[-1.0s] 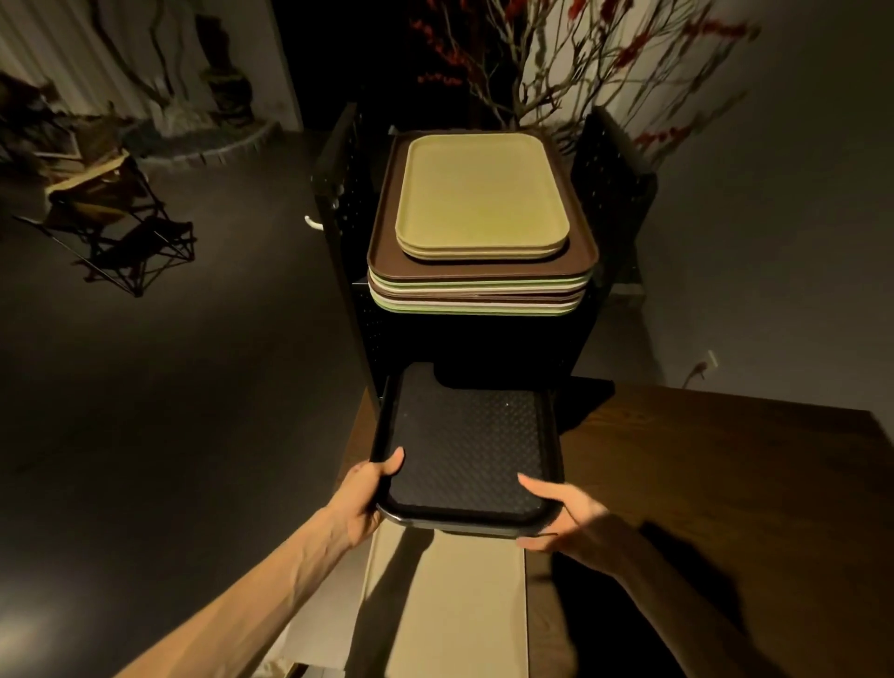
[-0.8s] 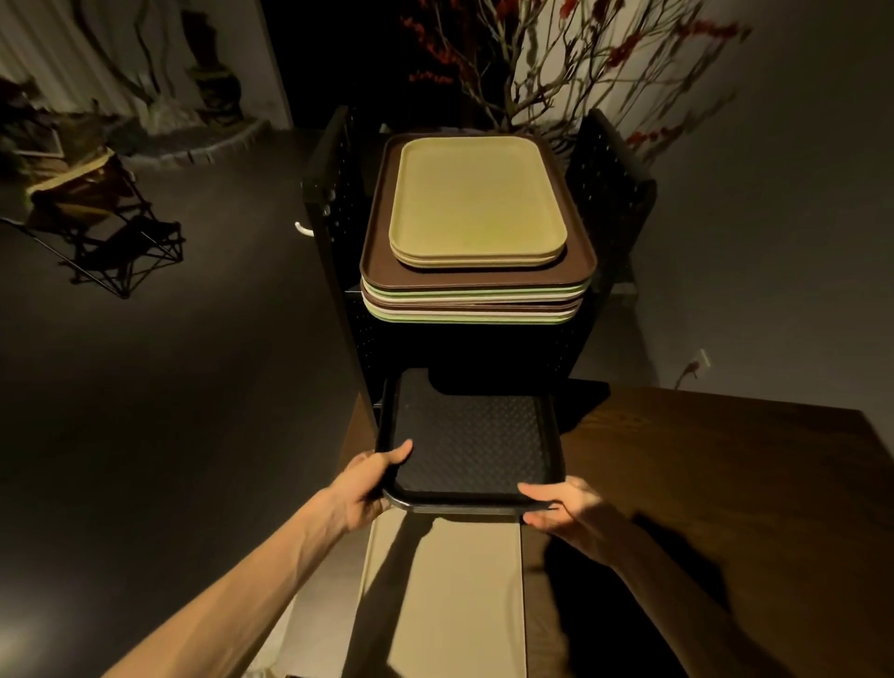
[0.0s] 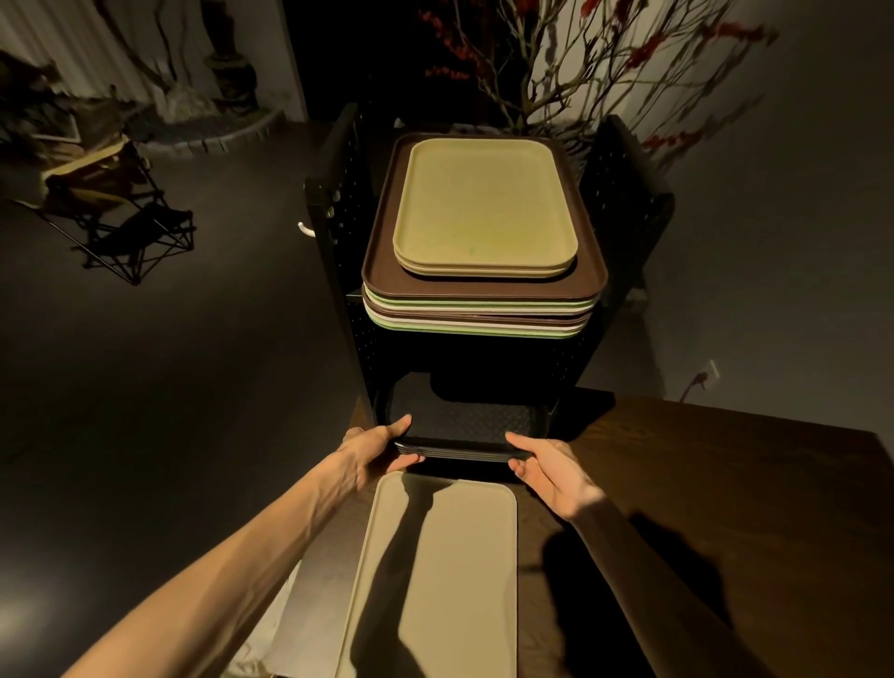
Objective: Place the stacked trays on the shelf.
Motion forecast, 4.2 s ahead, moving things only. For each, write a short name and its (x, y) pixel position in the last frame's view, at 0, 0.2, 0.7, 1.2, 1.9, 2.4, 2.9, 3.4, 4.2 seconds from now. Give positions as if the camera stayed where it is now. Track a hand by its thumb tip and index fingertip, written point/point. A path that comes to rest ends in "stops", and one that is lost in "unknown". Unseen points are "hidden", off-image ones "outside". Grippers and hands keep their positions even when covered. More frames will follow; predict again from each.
beige tray: (436, 584) (436, 584) (436, 584) (436, 606) (461, 625) (465, 548) (460, 504) (456, 481) (457, 484)
left hand: (416, 424)/(399, 433) (421, 429)/(407, 440) (412, 524)/(401, 522) (362, 649)/(345, 619) outside/(368, 665) (385, 564)/(385, 564) (398, 568)/(396, 570) (401, 509)/(401, 509) (403, 518)/(405, 529)
right hand: (505, 444)/(515, 444) (509, 444)/(524, 438) (493, 527)/(511, 508) (489, 664)/(521, 632) (530, 643)/(521, 625) (529, 583)/(522, 575) (522, 571)/(515, 570) (515, 510)/(508, 514) (516, 527)/(513, 541)

